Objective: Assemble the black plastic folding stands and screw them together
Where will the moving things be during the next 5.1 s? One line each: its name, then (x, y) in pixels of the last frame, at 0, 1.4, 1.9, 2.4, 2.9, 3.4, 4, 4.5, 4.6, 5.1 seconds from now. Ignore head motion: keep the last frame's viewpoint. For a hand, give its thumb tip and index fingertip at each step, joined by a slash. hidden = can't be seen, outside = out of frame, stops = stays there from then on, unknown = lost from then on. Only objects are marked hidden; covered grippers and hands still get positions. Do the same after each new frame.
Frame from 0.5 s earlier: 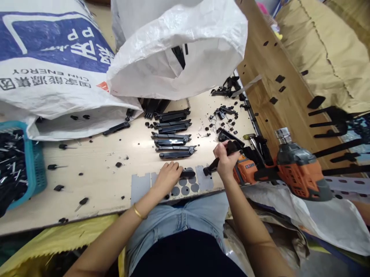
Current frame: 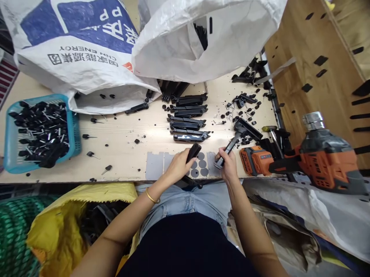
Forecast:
black folding stand base: (193, 154) (191, 176) (195, 178) (195, 171) (189, 158) (182, 155) stops
black forked stand arm: (228, 150) (206, 150) (211, 150) (218, 151) (213, 150) (209, 151) (209, 151) (213, 150) (211, 150) (214, 151)
black-knobbed thumb screw: (94, 120) (94, 120) (94, 120) (94, 120) (94, 120) (94, 120) (114, 129) (154, 151) (155, 151) (165, 151)
small black cap nut: hidden hidden hidden hidden hidden (227, 118) (209, 137) (202, 149) (199, 151) hidden
left hand: (194, 159)/(194, 154) (193, 182)/(192, 175) (192, 185)/(191, 179) (187, 173)/(190, 169) (188, 158)/(193, 149) (130, 109)/(132, 104) (115, 131)/(116, 127) (156, 153)/(155, 148) (158, 153)/(157, 148) (164, 153)/(167, 148)
right hand: (219, 150)/(222, 152) (201, 153)/(202, 166) (204, 155)/(202, 167) (206, 155)/(204, 164) (229, 107)/(228, 104) (225, 119)/(223, 116) (210, 138)/(210, 133) (202, 152)/(200, 148) (200, 154)/(197, 150) (197, 157)/(193, 150)

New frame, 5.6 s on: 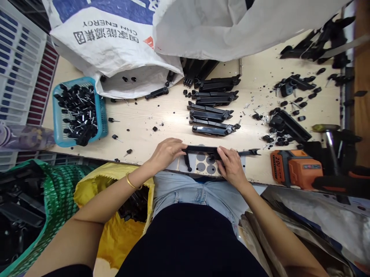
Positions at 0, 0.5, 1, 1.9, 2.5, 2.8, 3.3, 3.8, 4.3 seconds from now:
black folding stand base: (202, 150) (192, 150) (192, 148) (204, 146) (209, 167) (215, 159) (203, 165) (197, 195) (227, 177)
black forked stand arm: (240, 153) (235, 158) (232, 156) (242, 148) (239, 146) (260, 143) (228, 172) (217, 203) (240, 173)
left hand: (187, 150)/(187, 145) (191, 162)/(181, 146) (187, 155)/(181, 144) (201, 160)/(195, 144) (217, 174)/(216, 176) (214, 192)/(216, 155) (197, 170)/(204, 159) (199, 220)/(211, 183) (235, 189)/(241, 155)
right hand: (218, 160)/(217, 147) (199, 156)/(190, 143) (196, 151)/(184, 141) (217, 155)/(213, 143) (237, 143)/(224, 144) (253, 138)/(234, 146) (235, 176)/(237, 171) (207, 224)/(210, 215) (215, 122)/(208, 120)

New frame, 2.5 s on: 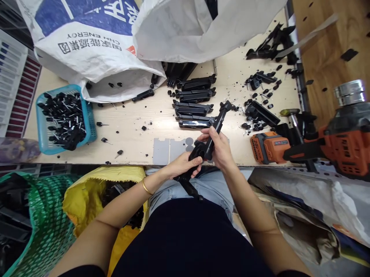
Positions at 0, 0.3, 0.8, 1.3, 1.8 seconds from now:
black folding stand base: (197, 154) (203, 146) (193, 153) (188, 173) (210, 151)
black forked stand arm: (217, 127) (233, 122) (211, 151) (201, 174) (219, 149)
left hand: (202, 154)/(204, 160) (203, 174)/(201, 140) (187, 158)/(192, 147) (187, 188)/(197, 161) (215, 159)/(216, 130)
right hand: (215, 125)/(207, 130) (229, 120)/(216, 131) (218, 155)/(220, 151) (194, 190)/(199, 189) (197, 111)/(191, 111)

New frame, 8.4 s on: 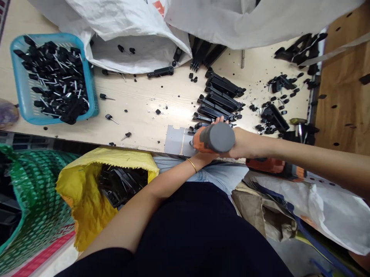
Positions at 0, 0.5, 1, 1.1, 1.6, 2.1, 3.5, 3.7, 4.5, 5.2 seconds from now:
black folding stand base: hidden (200, 145) (209, 146) (209, 146) (209, 146) (209, 146) (209, 146) (209, 146) (216, 146) (207, 147)
orange cordless impact driver: hidden (290, 128) (305, 87) (305, 83) (316, 110) hidden (287, 138) (284, 146) (282, 167) (361, 166)
left hand: (225, 141)/(228, 126) (233, 146)/(231, 129) (233, 88)/(231, 78) (234, 87)/(231, 78) (234, 87)/(229, 77) (236, 88)/(232, 78) (219, 121)/(221, 108) (220, 121)/(223, 107) (216, 137)/(222, 123) (228, 150)/(228, 149)

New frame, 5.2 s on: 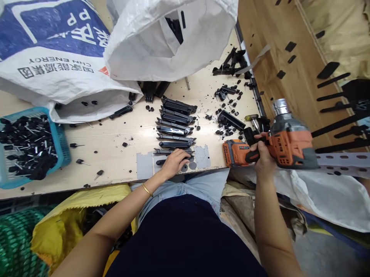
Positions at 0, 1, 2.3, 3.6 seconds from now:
black folding stand base: (171, 162) (167, 161) (177, 178) (173, 146)
orange cordless impact driver: (275, 146) (267, 147) stops
left hand: (189, 160)/(190, 158) (187, 158)/(188, 158) (182, 177)/(186, 174) (177, 154)/(172, 144)

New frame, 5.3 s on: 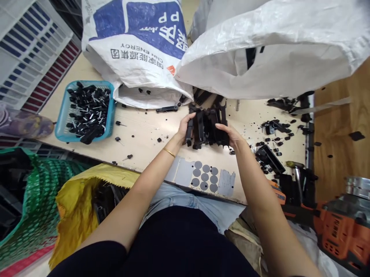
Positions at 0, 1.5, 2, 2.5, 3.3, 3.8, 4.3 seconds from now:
plain white woven sack: (269, 48) (269, 48) (269, 48) outside (255, 3) stops
bunch of loose black forked arms: (287, 104) (287, 104) (287, 104) (287, 104) (297, 102) (271, 113) (247, 119)
right hand: (216, 124)/(216, 121) (160, 174)/(156, 169) (250, 136)/(255, 130) (233, 34)/(233, 28) (277, 93)/(301, 90) (260, 110)/(270, 104) (311, 109)/(310, 113)

